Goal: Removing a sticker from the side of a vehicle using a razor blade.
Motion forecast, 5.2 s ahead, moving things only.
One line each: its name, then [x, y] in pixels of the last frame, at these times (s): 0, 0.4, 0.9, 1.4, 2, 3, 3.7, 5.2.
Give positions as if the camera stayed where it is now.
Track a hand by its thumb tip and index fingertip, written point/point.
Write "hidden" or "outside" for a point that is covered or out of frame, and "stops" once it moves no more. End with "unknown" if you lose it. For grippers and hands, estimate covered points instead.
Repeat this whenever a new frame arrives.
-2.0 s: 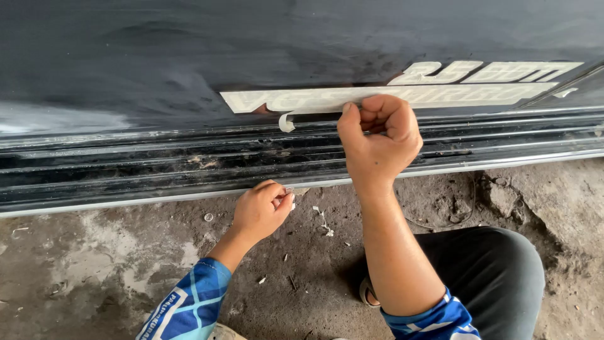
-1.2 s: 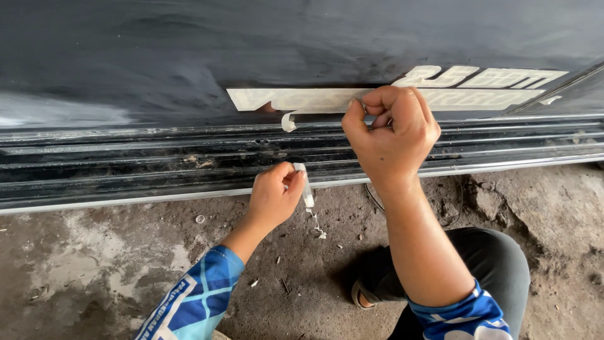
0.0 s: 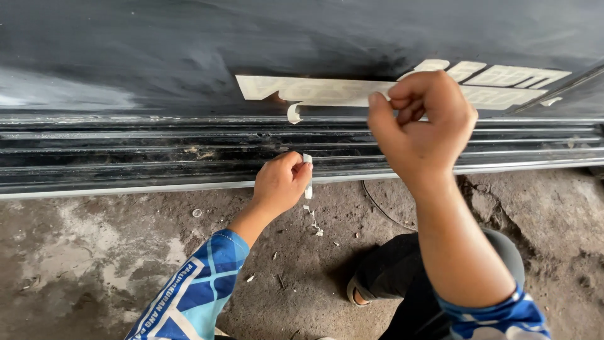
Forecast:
right hand: [384, 91]/[396, 98] [359, 104]/[353, 111] [359, 95]/[357, 109] [355, 92]/[356, 108] [364, 91]/[363, 108] [357, 93]/[357, 109] [368, 95]/[365, 106] [375, 84]/[379, 97]

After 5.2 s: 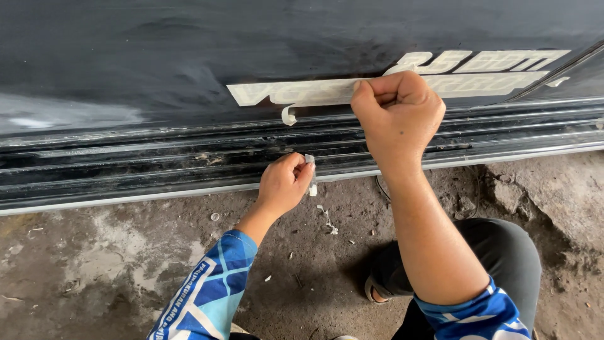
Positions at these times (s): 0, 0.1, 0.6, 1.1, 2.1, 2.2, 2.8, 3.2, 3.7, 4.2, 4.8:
metal razor blade: hidden hidden hidden [352, 118] [373, 85] [377, 83] [393, 93] [390, 95] [376, 97] [364, 92] [351, 90]
left hand: [313, 166]/[305, 169] [313, 165]/[304, 170] [311, 162]/[304, 165] [339, 129]/[345, 119] [355, 126]/[332, 79] [345, 119]/[328, 77] [331, 110]/[338, 79] [320, 114]/[343, 78] [313, 114]/[338, 76] [302, 113]/[320, 78] [340, 136]/[335, 85]
right hand: [364, 81]/[369, 93] [365, 80]/[372, 91] [383, 67]/[389, 82] [358, 133]/[366, 117] [388, 85]/[383, 87] [395, 85]/[394, 87] [410, 97]/[414, 94] [407, 99]/[410, 97] [393, 100]/[397, 96] [381, 94]/[384, 95] [371, 91]/[366, 96]

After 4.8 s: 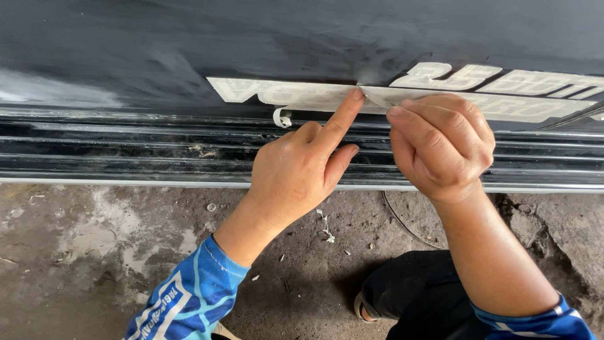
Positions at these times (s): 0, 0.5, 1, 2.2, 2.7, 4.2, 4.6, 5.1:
metal razor blade: [377, 101] [376, 99] [377, 102] [363, 107] [356, 108] [361, 110] stops
left hand: [357, 149]/[358, 93] [360, 151]/[359, 94] [363, 156]/[360, 96] [332, 150]/[356, 92] [322, 150]/[351, 95] [343, 152]/[352, 100] [355, 160]/[351, 107] [355, 160]/[350, 106]
right hand: [400, 105]/[394, 111] [401, 106]/[393, 111] [395, 104]/[393, 116] [361, 126]/[365, 128] [344, 126]/[355, 133] [379, 120]/[380, 120] [390, 119]/[382, 119] [390, 120]/[380, 117]

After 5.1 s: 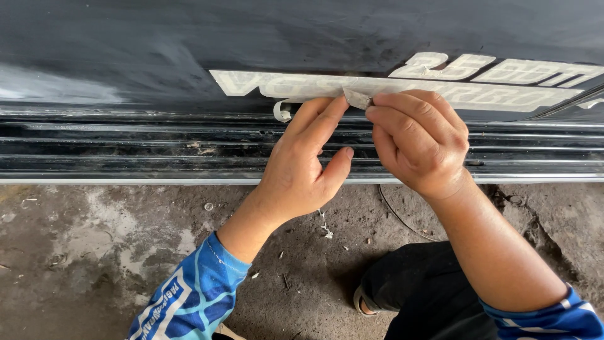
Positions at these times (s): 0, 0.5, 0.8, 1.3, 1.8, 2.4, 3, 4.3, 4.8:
metal razor blade: [358, 99] [358, 98] [361, 99] [350, 108] [349, 106] [349, 105] [356, 104] [351, 109] [352, 113]
left hand: [350, 152]/[344, 99] [350, 150]/[345, 99] [353, 152]/[348, 100] [345, 151]/[340, 97] [345, 151]/[341, 94] [346, 150]/[343, 94] [349, 156]/[348, 99] [350, 144]/[347, 105] [349, 135]/[348, 110]
right hand: [383, 112]/[373, 108] [387, 114]/[375, 108] [388, 110]/[378, 108] [357, 116]/[365, 119] [359, 115]/[360, 119] [358, 116]/[357, 118] [368, 112]/[368, 118] [356, 121]/[359, 127] [349, 130]/[358, 134]

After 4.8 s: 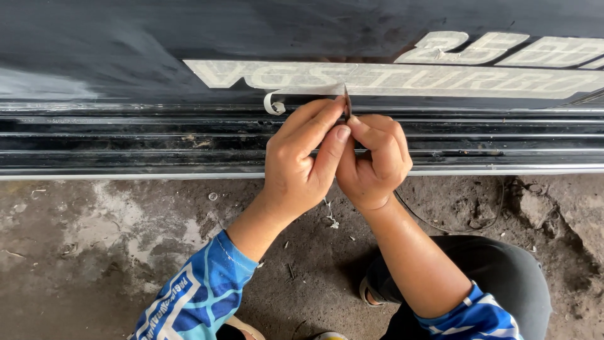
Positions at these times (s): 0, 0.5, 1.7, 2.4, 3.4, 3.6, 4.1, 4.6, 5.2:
metal razor blade: [348, 102] hidden [299, 95] [302, 95] [313, 96] [318, 95] [326, 95] [331, 96] [340, 96]
left hand: [343, 127]/[342, 99] [353, 121]/[353, 108] [305, 104]/[312, 83] [305, 103]/[315, 86] [316, 104]/[328, 87] [321, 104]/[331, 87] [328, 104]/[338, 88] [334, 104]/[345, 88] [341, 105]/[352, 85]
right hand: [345, 121]/[354, 126] [380, 102]/[401, 101] [324, 104]/[316, 97] [329, 102]/[323, 96] [337, 101]/[335, 97] [342, 101]/[339, 96] [351, 101]/[346, 98] [354, 102]/[349, 95] [370, 104]/[361, 100]

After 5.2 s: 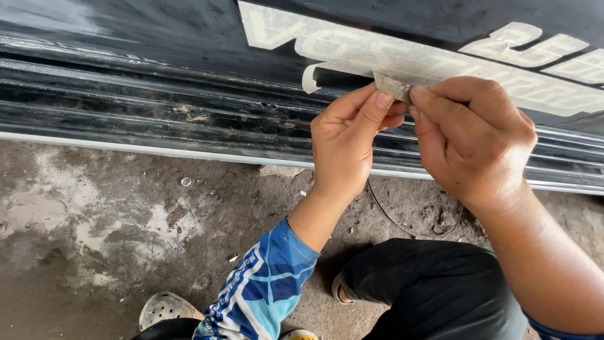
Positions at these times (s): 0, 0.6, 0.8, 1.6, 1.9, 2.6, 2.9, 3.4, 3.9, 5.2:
metal razor blade: [393, 88] [394, 89] [394, 89] [394, 87] [389, 85] [382, 81] [379, 80] [381, 74] [445, 107] [368, 108]
curled masking tape strip: [310, 78] [310, 78] [310, 78] [310, 78] [310, 78] [310, 78] [310, 78] [310, 78] [310, 78] [294, 90]
left hand: [381, 98]/[391, 80] [383, 99]/[393, 83] [384, 99]/[395, 84] [386, 96]/[402, 88] [383, 96]/[403, 90] [384, 95]/[403, 89] [386, 93]/[405, 87] [388, 89]/[412, 80] [365, 126]/[347, 121] [316, 108]/[314, 109]
right hand: [422, 102]/[421, 95] [427, 101]/[424, 95] [431, 99]/[426, 95] [442, 93]/[419, 87] [441, 91]/[416, 79] [432, 87]/[410, 72] [427, 93]/[401, 67] [428, 88]/[401, 59] [510, 118]/[492, 102] [388, 110]/[389, 104]

